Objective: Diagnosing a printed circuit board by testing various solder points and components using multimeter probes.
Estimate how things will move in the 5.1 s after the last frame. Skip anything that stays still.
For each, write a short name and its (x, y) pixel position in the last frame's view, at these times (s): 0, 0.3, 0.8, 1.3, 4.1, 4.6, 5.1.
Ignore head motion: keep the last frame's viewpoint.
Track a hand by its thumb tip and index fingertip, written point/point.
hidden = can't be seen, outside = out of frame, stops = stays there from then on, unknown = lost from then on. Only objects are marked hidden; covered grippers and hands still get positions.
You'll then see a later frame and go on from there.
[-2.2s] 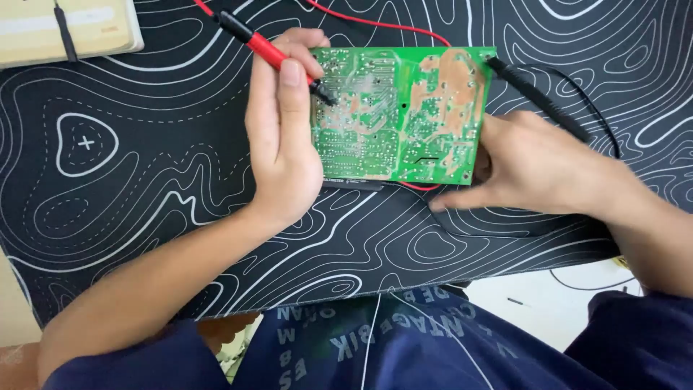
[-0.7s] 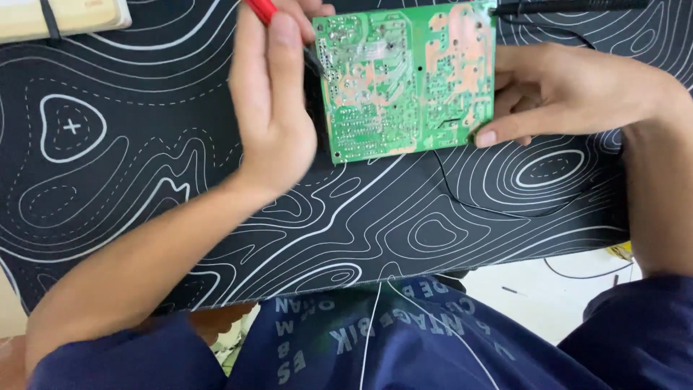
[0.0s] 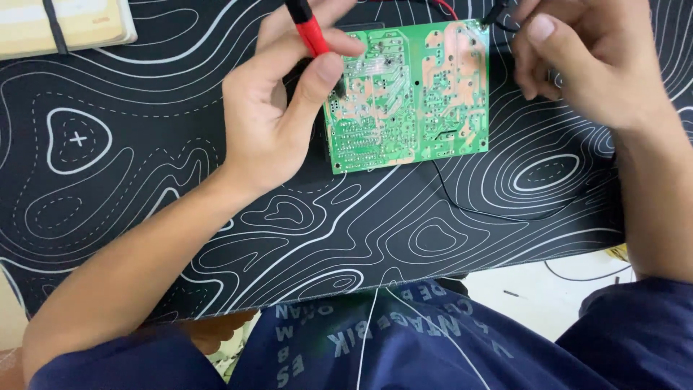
red multimeter probe: (314, 39) (324, 57) (301, 33) hidden (298, 7) stops
black multimeter probe: (500, 11) (510, 12) (568, 20) (523, 76) (338, 160) (324, 141) (340, 165)
left hand: (331, 57)/(360, 54) (349, 73)/(366, 66) (285, 19)/(311, 14) (311, 18)/(309, 17) (373, 138)/(357, 139) (358, 125)/(346, 118) (380, 148)/(361, 137)
right hand: (535, 19)/(521, 22) (526, 10)/(534, 9) (568, 20)/(554, 12) (501, 77)/(490, 61) unknown

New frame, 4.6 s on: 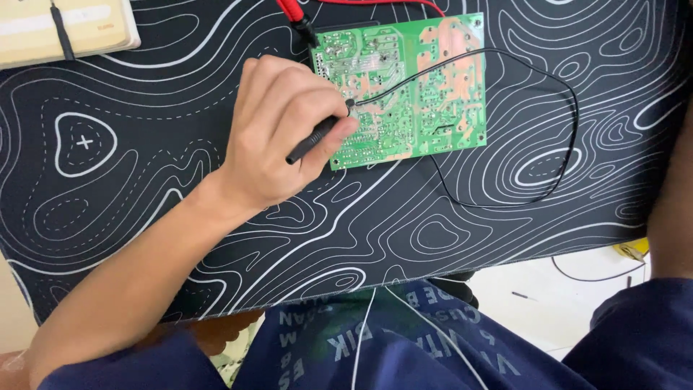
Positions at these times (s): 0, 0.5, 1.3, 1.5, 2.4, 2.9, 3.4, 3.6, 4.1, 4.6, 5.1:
black multimeter probe: (318, 134) (336, 157) (326, 112) (322, 107) (423, 135) (426, 142) (423, 134) (419, 126) (379, 99) (499, 69) (461, 80)
left hand: (351, 117)/(340, 111) (374, 140)/(355, 130) (356, 97)/(350, 84) (350, 91)/(346, 79) (402, 141)/(414, 127) (406, 135)/(406, 131) (410, 129)/(403, 124) (410, 124)/(397, 117) (397, 91)/(381, 87) (419, 129)/(379, 99) (330, 90)/(300, 107)

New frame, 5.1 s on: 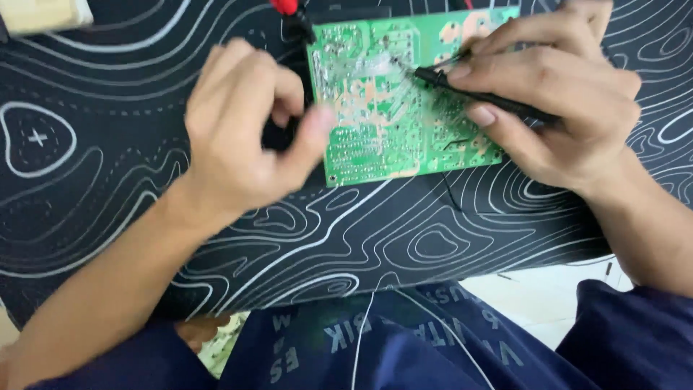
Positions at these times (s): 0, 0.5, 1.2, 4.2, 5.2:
black multimeter probe: (485, 95) (464, 104) (421, 159) (341, 131) (344, 120)
left hand: (328, 107)/(290, 120) (308, 86)/(288, 120) (395, 118)/(388, 116) (363, 128)/(364, 109) (371, 116)/(369, 93)
right hand: (469, 102)/(460, 79) (472, 125)/(444, 80) (444, 177)/(427, 134) (556, 71)/outside (462, 185)/(473, 27)

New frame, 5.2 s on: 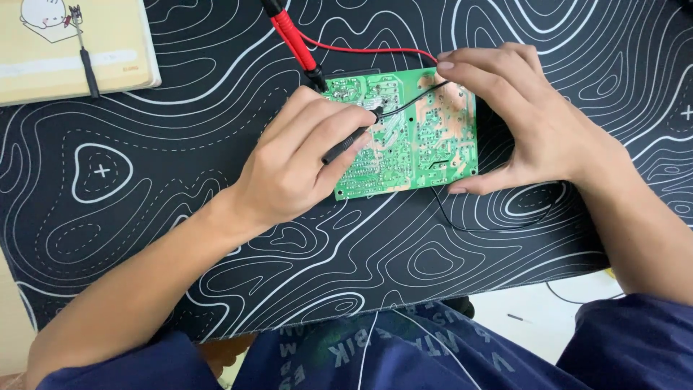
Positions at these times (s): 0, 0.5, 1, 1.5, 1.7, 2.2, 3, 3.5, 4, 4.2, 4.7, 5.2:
black multimeter probe: (350, 139) (341, 138) (340, 137) (361, 137) (354, 139) (347, 133) (345, 142) (338, 135) (320, 129) stops
left hand: (370, 135)/(368, 118) (363, 139)/(358, 125) (363, 135)/(357, 121) (378, 135)/(378, 120) (377, 136)/(373, 120) (368, 128)/(361, 113) (368, 137)/(359, 123) (363, 122)/(346, 113) (337, 113)/(329, 106) (337, 114)/(334, 106) (339, 111)/(336, 103) (332, 112)/(332, 104)
right hand: (451, 198)/(444, 74) (451, 198)/(446, 71) (451, 199)/(443, 74) (450, 199)/(444, 78) (449, 201)/(444, 76) (449, 200)/(445, 76) outside (482, 188)/(487, 46) (470, 197)/(469, 62) stops

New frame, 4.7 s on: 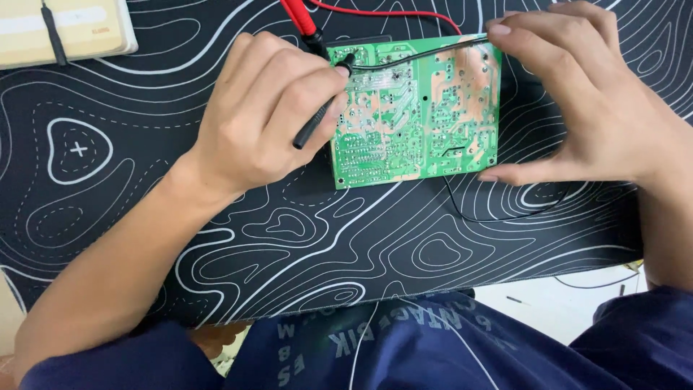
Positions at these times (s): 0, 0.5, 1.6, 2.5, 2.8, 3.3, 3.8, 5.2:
black multimeter probe: (321, 112) (315, 112) (320, 123) (309, 117) (310, 94) (324, 80) (330, 69) hidden
left hand: (342, 86)/(339, 77) (335, 88)/(334, 79) (341, 112)/(340, 98) (334, 101)/(333, 87) (341, 83)/(335, 69) (348, 77)/(340, 63) (351, 58)/(336, 66) (357, 23)/(325, 55)

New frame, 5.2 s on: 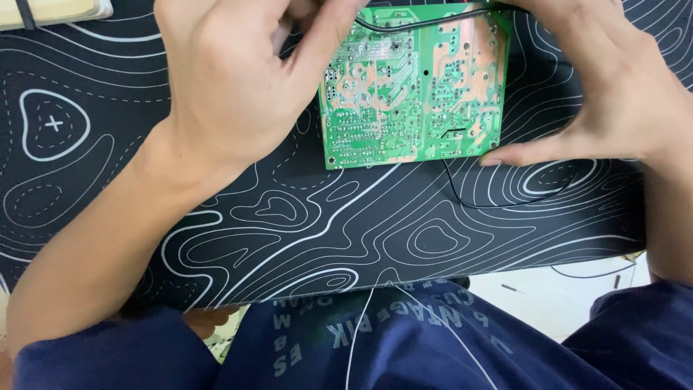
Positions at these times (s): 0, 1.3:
left hand: outside/(321, 16) (307, 69)/(315, 52)

